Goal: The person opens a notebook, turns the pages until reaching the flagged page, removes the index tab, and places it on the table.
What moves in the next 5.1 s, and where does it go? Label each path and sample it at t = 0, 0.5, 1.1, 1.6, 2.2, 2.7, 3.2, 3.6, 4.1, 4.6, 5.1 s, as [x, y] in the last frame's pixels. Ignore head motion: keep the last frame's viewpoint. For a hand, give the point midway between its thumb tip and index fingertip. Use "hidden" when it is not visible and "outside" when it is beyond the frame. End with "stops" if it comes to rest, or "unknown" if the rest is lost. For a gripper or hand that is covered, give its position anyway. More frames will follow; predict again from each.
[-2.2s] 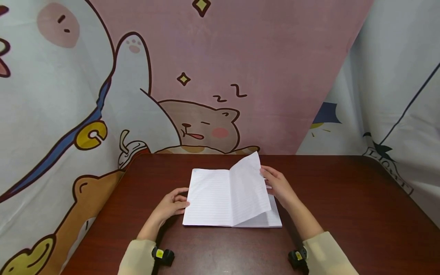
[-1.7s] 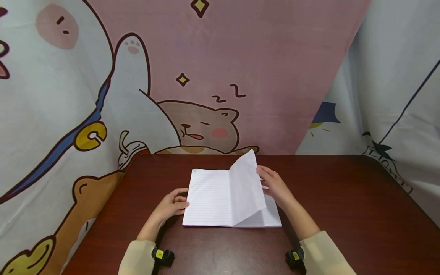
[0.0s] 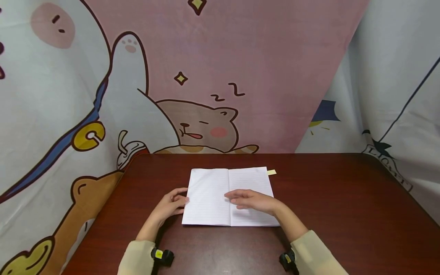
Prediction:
right hand: [234, 199] [238, 193] [262, 170] [274, 169] [275, 178] [275, 181] [275, 180] [273, 182] [274, 180] [274, 178] [272, 175]

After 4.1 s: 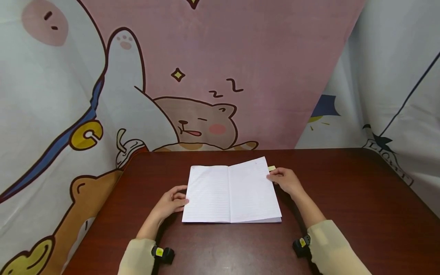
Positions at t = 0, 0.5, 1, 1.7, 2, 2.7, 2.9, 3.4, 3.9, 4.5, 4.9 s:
right hand: [273, 177] [274, 175] [272, 172] [268, 171] [267, 170] [259, 169] [257, 169] [253, 165] [245, 169] [236, 181] [234, 186]

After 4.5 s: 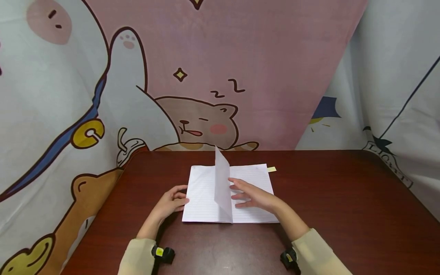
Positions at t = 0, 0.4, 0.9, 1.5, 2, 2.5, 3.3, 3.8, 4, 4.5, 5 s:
right hand: [237, 181] [235, 186] [234, 189] [233, 190] [233, 196] [233, 198] [260, 172] [269, 171] [271, 171] [272, 176] [272, 177]

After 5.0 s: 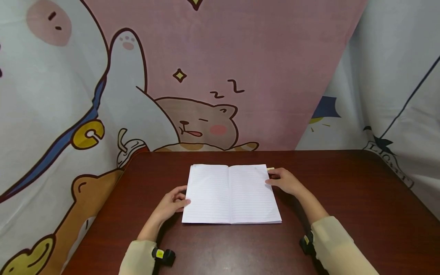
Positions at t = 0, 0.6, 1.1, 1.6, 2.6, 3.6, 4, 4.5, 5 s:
right hand: [272, 177] [270, 176] [271, 176] [272, 178] [272, 177] [270, 172] [268, 169] [264, 165] [258, 162]

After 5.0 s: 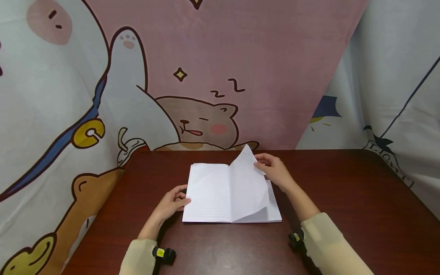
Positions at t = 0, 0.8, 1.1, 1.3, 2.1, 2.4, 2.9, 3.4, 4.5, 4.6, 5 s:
right hand: [259, 161] [247, 157] [242, 158] [240, 160] [234, 173] [232, 177] [230, 181] [232, 180] [251, 173] [253, 173] [260, 171]

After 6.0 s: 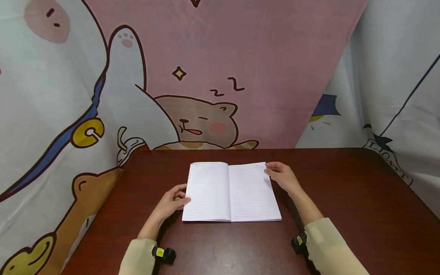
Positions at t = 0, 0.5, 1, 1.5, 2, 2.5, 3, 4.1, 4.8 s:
right hand: [271, 168] [272, 168] [271, 166] [270, 168] [269, 168] [263, 164] [256, 166] [240, 182] [234, 187]

